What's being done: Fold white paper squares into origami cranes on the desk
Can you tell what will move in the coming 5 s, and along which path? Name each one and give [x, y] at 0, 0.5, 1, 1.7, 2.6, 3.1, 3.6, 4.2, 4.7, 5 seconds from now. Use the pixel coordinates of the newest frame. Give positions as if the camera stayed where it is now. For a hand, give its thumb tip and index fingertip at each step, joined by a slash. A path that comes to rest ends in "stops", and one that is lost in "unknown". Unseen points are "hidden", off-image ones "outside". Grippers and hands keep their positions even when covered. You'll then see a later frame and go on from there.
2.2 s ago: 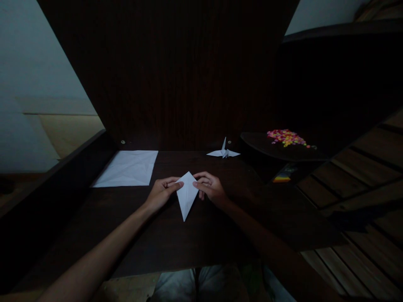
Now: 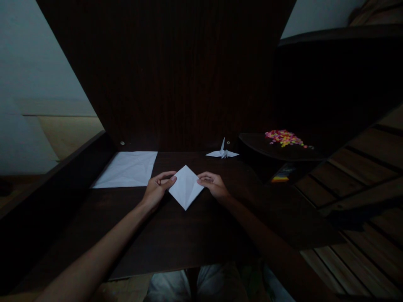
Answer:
folded white origami paper: [186, 187] [187, 190] [188, 192] [186, 191] [188, 192] [189, 192] [188, 194] stops
left hand: [178, 178]/[177, 174] [179, 187]/[180, 184] [182, 200]/[182, 195] [179, 199]/[181, 192] [179, 191]/[183, 189] [178, 193]/[183, 178] [178, 191]/[182, 177] [179, 187]/[181, 178] [179, 186]/[181, 178] [185, 188]/[185, 184]
right hand: [197, 181]/[198, 178] [197, 184]/[194, 183] [199, 191]/[191, 192] [195, 202]/[192, 195] [195, 199]/[190, 190] [198, 193]/[190, 183] [198, 191]/[192, 185] [196, 186]/[195, 187] [194, 186]/[197, 191] [196, 185]/[197, 190]

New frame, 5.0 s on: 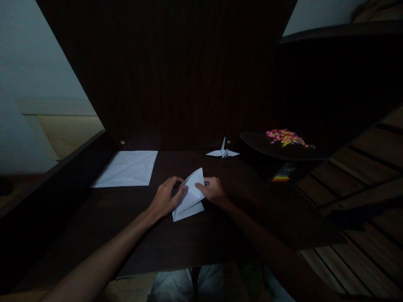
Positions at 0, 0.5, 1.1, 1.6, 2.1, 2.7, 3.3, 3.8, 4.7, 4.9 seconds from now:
folded white origami paper: [190, 196] [195, 204] [193, 215] [192, 219] [191, 218] [191, 219] [192, 218] [191, 217] [192, 224] [192, 225]
left hand: [185, 187]/[185, 183] [188, 196]/[190, 189] [190, 193]/[188, 197] [191, 196]/[190, 199] [190, 196]/[189, 199] [190, 195]/[190, 198] [190, 196]/[190, 198] [190, 194]/[189, 196] [190, 193]/[190, 193] [191, 194]/[191, 193]

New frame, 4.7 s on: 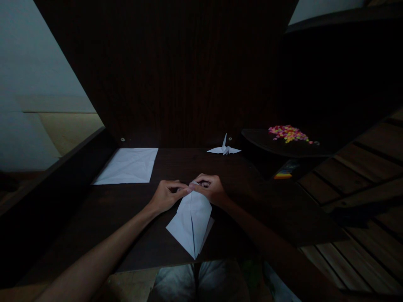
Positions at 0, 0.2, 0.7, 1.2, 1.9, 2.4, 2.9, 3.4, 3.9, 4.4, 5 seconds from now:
folded white origami paper: [192, 221] [192, 221] [191, 214] [189, 215] [189, 215] [188, 196] [188, 197] [190, 199] [188, 205] [189, 215] [188, 217]
left hand: [190, 191]/[191, 191] [191, 191]/[191, 190] [192, 192]/[192, 194] [192, 193]/[192, 193] [192, 192]/[191, 193] [183, 178]/[182, 178] [182, 178]/[182, 178] [189, 186]/[188, 186] [191, 191]/[191, 190] [195, 200]/[192, 201] [195, 202]/[193, 204]
right hand: [190, 186]/[191, 187] [191, 186]/[191, 187] [194, 181]/[194, 184] [194, 181]/[194, 185] [196, 179]/[194, 181] [203, 173]/[195, 176] [192, 185]/[191, 183] [193, 181]/[196, 185] [191, 184]/[192, 187] [192, 183]/[193, 187] [197, 181]/[195, 182]

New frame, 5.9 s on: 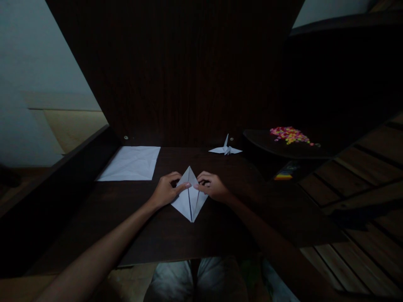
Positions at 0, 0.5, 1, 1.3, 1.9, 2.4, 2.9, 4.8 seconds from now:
left hand: [190, 184]/[188, 184] [184, 187]/[185, 188] stops
right hand: [195, 187]/[196, 187] [197, 186]/[198, 187] [195, 188]/[196, 189] [195, 188]/[197, 189] [194, 188]/[197, 189] [194, 188]/[198, 188] [194, 188]/[198, 187] [194, 208]/[195, 196]

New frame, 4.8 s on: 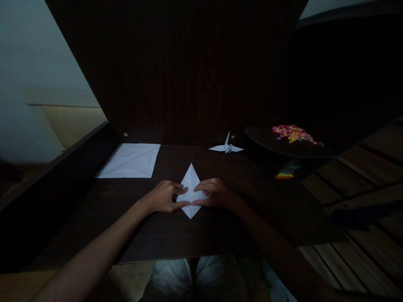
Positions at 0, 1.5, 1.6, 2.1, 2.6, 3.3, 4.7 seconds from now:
folded white origami paper: [191, 193] [191, 192] [191, 192] [191, 191] [193, 193] [193, 194] [186, 183]
right hand: [194, 206]/[195, 194] [193, 213]/[194, 208] [195, 214]/[194, 208] [196, 210]/[195, 209] [198, 193]/[196, 189] [196, 194]/[191, 186] [205, 183]/[201, 178]

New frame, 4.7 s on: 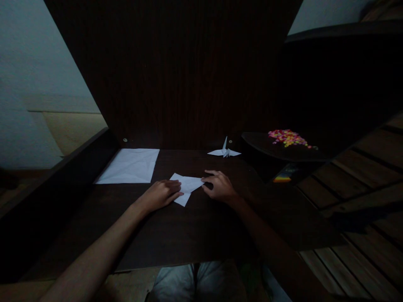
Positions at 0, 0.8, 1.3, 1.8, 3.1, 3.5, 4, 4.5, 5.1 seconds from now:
folded white origami paper: [185, 188] [184, 178] [189, 191] [189, 203] [187, 222] stops
left hand: [181, 195]/[183, 190] [178, 180]/[179, 175] [175, 171]/[184, 179] [187, 194]/[187, 189] [188, 210]/[190, 205] [188, 210]/[190, 206] [188, 210]/[190, 206] [191, 209]/[193, 207] [193, 211]/[192, 211]
right hand: [203, 187]/[200, 182] [203, 175]/[202, 167] [197, 183]/[194, 178] [193, 190]/[193, 183] [199, 183]/[198, 181] [199, 182]/[198, 181] [198, 182]/[197, 180] [196, 182]/[197, 183] [194, 183]/[193, 183]

